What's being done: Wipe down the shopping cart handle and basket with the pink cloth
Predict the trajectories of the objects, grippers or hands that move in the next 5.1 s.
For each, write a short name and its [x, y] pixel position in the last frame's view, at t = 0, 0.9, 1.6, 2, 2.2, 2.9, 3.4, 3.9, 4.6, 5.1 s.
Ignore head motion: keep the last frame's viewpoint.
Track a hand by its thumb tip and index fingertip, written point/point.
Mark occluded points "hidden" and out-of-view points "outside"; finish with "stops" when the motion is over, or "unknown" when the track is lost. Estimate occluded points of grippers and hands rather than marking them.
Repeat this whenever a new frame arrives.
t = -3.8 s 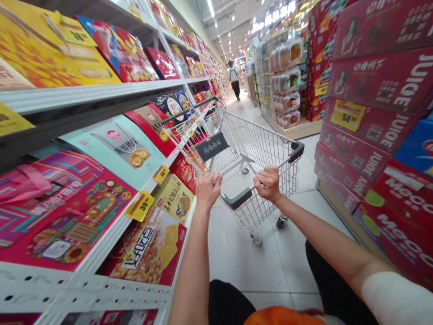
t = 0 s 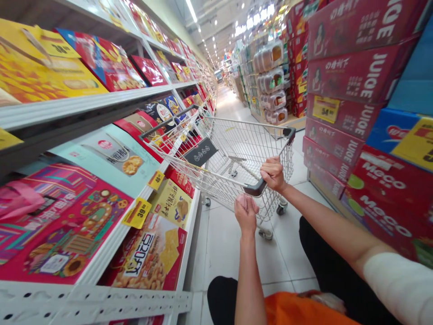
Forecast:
metal shopping cart: [227, 164] [228, 164] [225, 164] [222, 165] [221, 166] [217, 169] [215, 171] [210, 177] [203, 177] [205, 177]
pink cloth: [248, 203] [270, 174] [296, 158] [252, 170] [247, 170] [278, 165] [249, 170] [256, 168] [207, 175] [235, 166]
left hand: [248, 197]/[244, 196] [278, 181]/[270, 169] [301, 165]/[300, 152] [254, 171]/[253, 162] [246, 173]/[245, 168] [285, 164]/[275, 163] [255, 166]/[247, 167] [259, 165]/[251, 165] [213, 171]/[208, 171] [242, 164]/[235, 165]
right hand: [261, 171]/[269, 179] [288, 172]/[285, 177] [311, 160]/[297, 143] [306, 160]/[288, 152] [306, 160]/[288, 156] [301, 161]/[286, 157] [302, 157]/[287, 159] [265, 158]/[269, 167] [266, 150]/[270, 159] [266, 151]/[270, 161]

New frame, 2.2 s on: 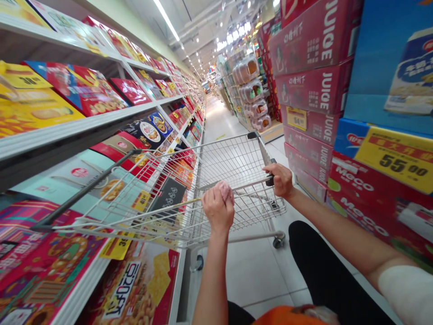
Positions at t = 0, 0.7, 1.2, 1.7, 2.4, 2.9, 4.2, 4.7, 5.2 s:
metal shopping cart: [195, 192] [193, 195] [192, 197] [188, 201] [183, 202] [184, 202] [182, 218] [180, 224] [179, 227]
pink cloth: [225, 191] [253, 183] [227, 191] [233, 188] [186, 199] [213, 188] [216, 201] [158, 243] [209, 211]
left hand: [223, 194]/[223, 188] [259, 182]/[251, 181] [231, 186]/[225, 187] [235, 185]/[229, 185] [191, 196]/[187, 194] [219, 185]/[214, 185] [219, 200]/[211, 196] [163, 239]/[160, 236] [211, 209]/[207, 210]
right hand: [276, 178]/[261, 173] [273, 178]/[261, 174] [273, 175]/[262, 175] [241, 177]/[247, 185] [243, 167]/[249, 175] [243, 168]/[249, 177] [227, 183]/[233, 192] [233, 177]/[239, 185] [236, 177]/[242, 185]

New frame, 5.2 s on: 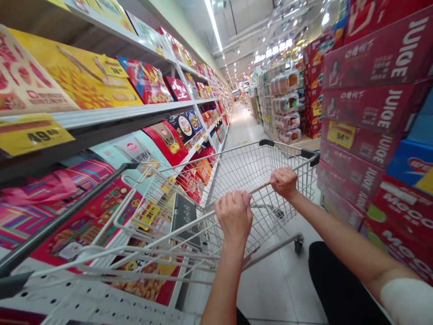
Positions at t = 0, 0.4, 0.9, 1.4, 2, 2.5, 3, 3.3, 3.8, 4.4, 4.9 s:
metal shopping cart: [210, 208] [214, 209] [214, 207] [216, 207] [216, 208] [221, 210] [221, 212] [221, 213] [221, 214] [221, 218] [219, 217]
pink cloth: [244, 199] [246, 197] [224, 203] [183, 227] [221, 208] [159, 242] [192, 253] [142, 259] [145, 271] [165, 268] [180, 254]
left hand: [247, 197]/[241, 198] [248, 194]/[243, 195] [230, 204]/[223, 197] [188, 224]/[182, 218] [218, 212]/[220, 200] [161, 251]/[161, 236] [195, 262]/[197, 249] [154, 259]/[135, 259] [156, 269]/[142, 266] [169, 269]/[162, 262] [189, 256]/[180, 246]
right hand: [272, 174]/[275, 184] [261, 176]/[265, 186] [254, 179]/[259, 187] [256, 178]/[259, 188] [249, 183]/[255, 192] [249, 186]/[255, 194] [241, 193]/[251, 198] [242, 193]/[252, 199] [242, 195]/[252, 202] [207, 215]/[220, 211] [205, 218]/[224, 215]

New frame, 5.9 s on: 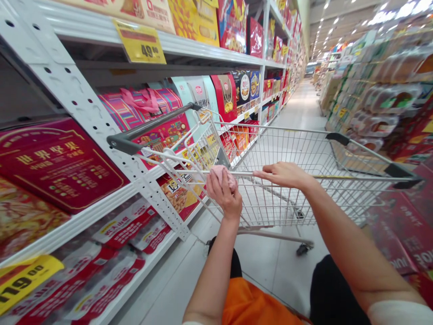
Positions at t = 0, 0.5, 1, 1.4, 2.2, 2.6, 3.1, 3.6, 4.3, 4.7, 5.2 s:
metal shopping cart: [260, 176] [261, 177] [261, 178] [261, 177] [259, 176] [259, 175] [259, 177] [260, 179] [255, 179] [252, 180] [251, 181]
pink cloth: [222, 180] [228, 191] [237, 188] [239, 190] [254, 188] [262, 188] [249, 192] [224, 204] [207, 198] [201, 193] [205, 194]
left hand: [230, 183]/[222, 171] [231, 196]/[227, 184] [238, 192]/[237, 179] [241, 193]/[240, 183] [252, 194]/[257, 182] [262, 194]/[269, 184] [249, 197]/[257, 188] [223, 209]/[227, 198] [207, 201]/[208, 192] [205, 198]/[206, 188] [209, 199]/[209, 189]
right hand: [253, 171]/[268, 182] [253, 171]/[268, 182] [253, 171]/[268, 182] [253, 170]/[269, 183] [258, 163]/[267, 180] [257, 167]/[264, 174] [257, 164]/[267, 179] [256, 165]/[267, 180] [255, 166]/[261, 167] [237, 192]/[234, 171] [238, 193]/[234, 170]

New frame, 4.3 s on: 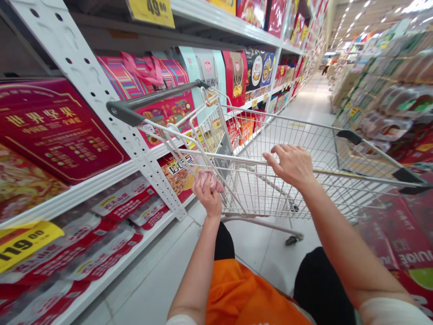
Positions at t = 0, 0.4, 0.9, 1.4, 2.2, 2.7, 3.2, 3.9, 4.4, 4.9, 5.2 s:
pink cloth: [208, 181] [203, 176] [207, 177] [222, 181] [233, 189] [242, 190] [253, 189] [256, 195] [256, 174] [288, 186] [276, 179]
left hand: [209, 185]/[210, 176] [207, 182]/[208, 172] [211, 183]/[212, 172] [224, 188]/[225, 177] [237, 195]/[239, 185] [241, 195]/[246, 187] [253, 193]/[258, 187] [255, 199]/[259, 196] [262, 177]/[261, 168] [292, 189]/[298, 190] [275, 182]/[282, 178]
right hand: [264, 154]/[268, 156] [241, 178]/[241, 156] [242, 180]/[241, 156] [243, 178]/[241, 156] [261, 174]/[253, 155] [286, 166]/[281, 161] [283, 168]/[280, 165] [283, 168]/[279, 165] [310, 164]/[306, 173] [309, 163]/[306, 173] [306, 166]/[305, 175]

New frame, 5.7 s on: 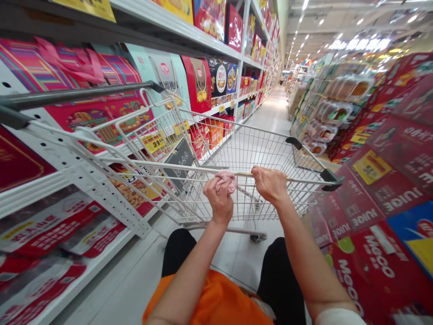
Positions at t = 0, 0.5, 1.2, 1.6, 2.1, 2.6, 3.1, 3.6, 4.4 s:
metal shopping cart: [213, 172] [217, 171] [219, 172] [219, 172] [219, 171] [219, 171] [219, 172] [220, 173] [225, 166]
pink cloth: [226, 181] [227, 183] [230, 183] [237, 186] [222, 184] [226, 184] [227, 186] [265, 185] [267, 175]
left hand: [228, 186]/[231, 180] [229, 185]/[231, 180] [228, 189]/[233, 182] [236, 192]/[242, 185] [227, 187]/[226, 180] [231, 187]/[233, 180] [231, 188]/[232, 180] [266, 187]/[267, 185] [242, 160]/[244, 155]
right hand: [252, 168]/[255, 178] [253, 168]/[255, 176] [253, 168]/[255, 177] [255, 169]/[255, 176] [268, 177]/[272, 180] [267, 176]/[270, 180] [265, 175]/[268, 180] [266, 172]/[267, 175] [266, 180]/[263, 170]

